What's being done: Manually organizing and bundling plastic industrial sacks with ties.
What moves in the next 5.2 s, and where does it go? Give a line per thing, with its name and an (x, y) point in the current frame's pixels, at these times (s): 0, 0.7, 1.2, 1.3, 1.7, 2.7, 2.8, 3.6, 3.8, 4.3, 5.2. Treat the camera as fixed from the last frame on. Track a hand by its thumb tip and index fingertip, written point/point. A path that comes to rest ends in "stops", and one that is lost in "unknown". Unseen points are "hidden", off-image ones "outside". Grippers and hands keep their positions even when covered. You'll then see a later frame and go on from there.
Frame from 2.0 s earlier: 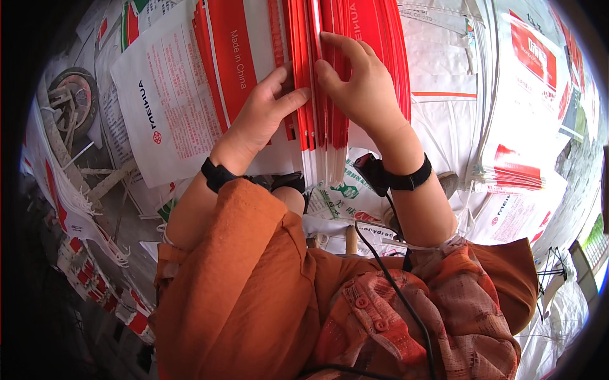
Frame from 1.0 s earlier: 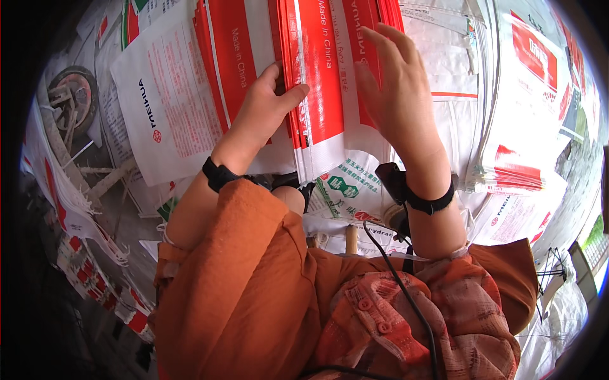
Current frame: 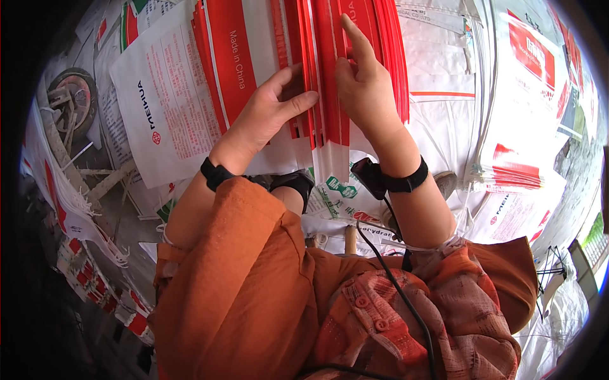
stack of red and white MEIHUA sacks: (300, 81) (299, 82) (298, 82) (298, 82) (298, 82) (299, 82) (299, 82) (297, 81) (296, 81) (278, 83) (288, 86)
left hand: (317, 93)/(315, 65) (321, 97)/(314, 69) (307, 85)/(309, 69) (311, 89)/(310, 67) (311, 90)/(311, 67) (307, 87)/(307, 68) (310, 90)/(308, 64) (301, 93)/(290, 70) (319, 102)/(312, 64) (231, 81)/(211, 74) (289, 85)/(288, 64)
right hand: (333, 62)/(331, 43) (320, 66)/(323, 41) (322, 63)/(324, 39) (314, 63)/(322, 38) (325, 62)/(328, 30) (339, 63)/(338, 40) (337, 65)/(336, 40) (369, 66)/(369, 47) (350, 67)/(353, 33) (338, 74)/(331, 44) (294, 74)/(309, 56)

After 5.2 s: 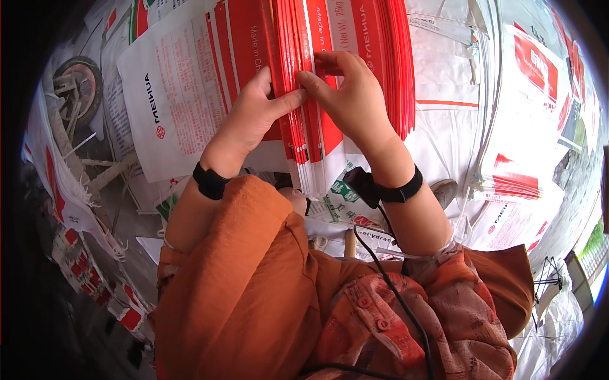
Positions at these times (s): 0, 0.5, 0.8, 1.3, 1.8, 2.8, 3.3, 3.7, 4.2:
stack of red and white MEIHUA sacks: (300, 87) (303, 86) (301, 87) (303, 83) (294, 63) (297, 59) (300, 61) stops
left hand: (301, 86)/(300, 66) (308, 88)/(306, 69) (309, 88)/(307, 71) (311, 88)/(312, 74) (314, 93)/(317, 78) (321, 99)/(319, 75) (324, 101)/(317, 70) (327, 100)/(317, 65) (333, 102)/(319, 65)
right hand: (306, 76)/(321, 60) (325, 75)/(336, 50) (337, 71)/(335, 48) (345, 70)/(338, 50) (341, 73)/(344, 49) (331, 75)/(330, 51) (321, 78)/(332, 50) (337, 74)/(335, 45) (335, 65)/(341, 37)

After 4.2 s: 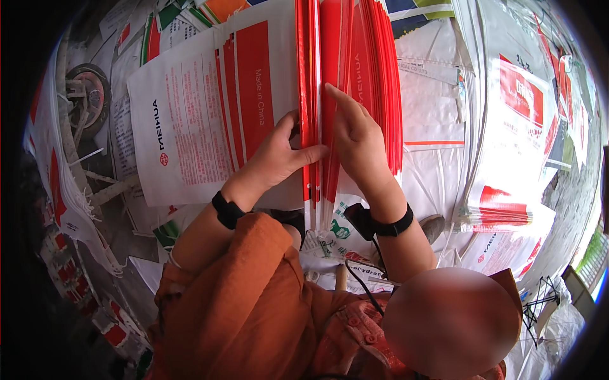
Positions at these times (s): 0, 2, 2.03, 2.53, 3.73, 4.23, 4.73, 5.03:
stack of red and white MEIHUA sacks: (300, 112) (303, 112) (304, 112) (302, 110) (302, 110) (301, 111) (282, 112) (279, 111)
left hand: (327, 148)/(316, 112) (322, 142)/(319, 118) (321, 140)/(318, 117) (319, 141)/(318, 115) (314, 140)/(321, 120) (326, 157)/(323, 111) (280, 126)/(273, 100) (248, 124)/(232, 120)
right hand: (330, 114)/(335, 88) (337, 115)/(336, 86) (339, 114)/(338, 85) (319, 116)/(331, 96) (343, 118)/(346, 87) (335, 115)/(338, 84) (379, 125)/(378, 91) (350, 147)/(347, 107)

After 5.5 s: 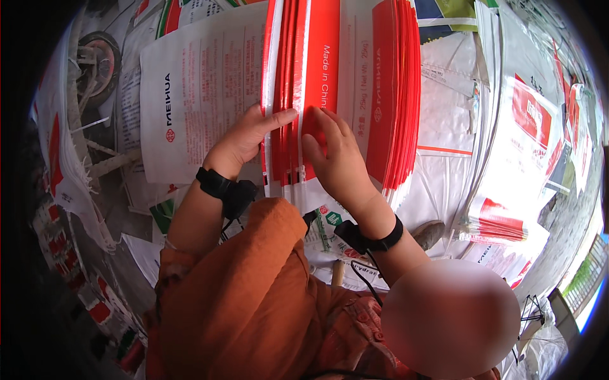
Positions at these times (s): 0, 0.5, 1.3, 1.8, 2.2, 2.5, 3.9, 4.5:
stack of red and white MEIHUA sacks: (297, 101) (311, 101) (314, 102) stops
left hand: (292, 109)/(297, 103) (330, 127)/(333, 107) (329, 126)/(333, 108) (321, 114)/(327, 109) (324, 117)/(331, 111) (325, 118)/(330, 111) (341, 134)/(342, 106) (345, 134)/(343, 103)
right hand: (310, 138)/(322, 111) (343, 111)/(349, 94) (347, 109)/(350, 89) (364, 107)/(365, 73) (352, 111)/(353, 79) (353, 108)/(351, 89) (342, 119)/(353, 95) (350, 110)/(354, 98)

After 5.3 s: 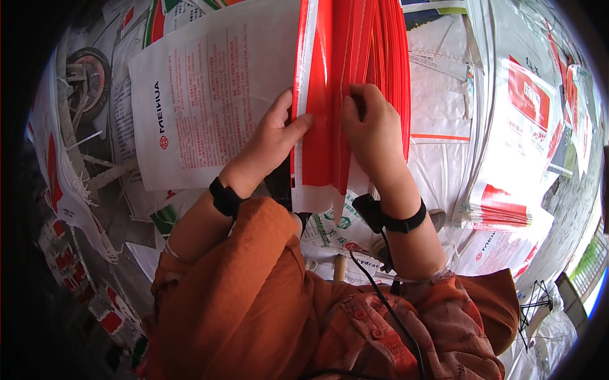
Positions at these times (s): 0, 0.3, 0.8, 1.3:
stack of red and white MEIHUA sacks: (303, 97) (300, 97) (285, 95) (285, 95)
left hand: (312, 117)/(317, 96) (328, 129)/(334, 130) (337, 145)/(347, 138) (279, 129)/(291, 118)
right hand: (346, 101)/(352, 94) (358, 105)/(367, 104) (390, 102)/(393, 93) unknown

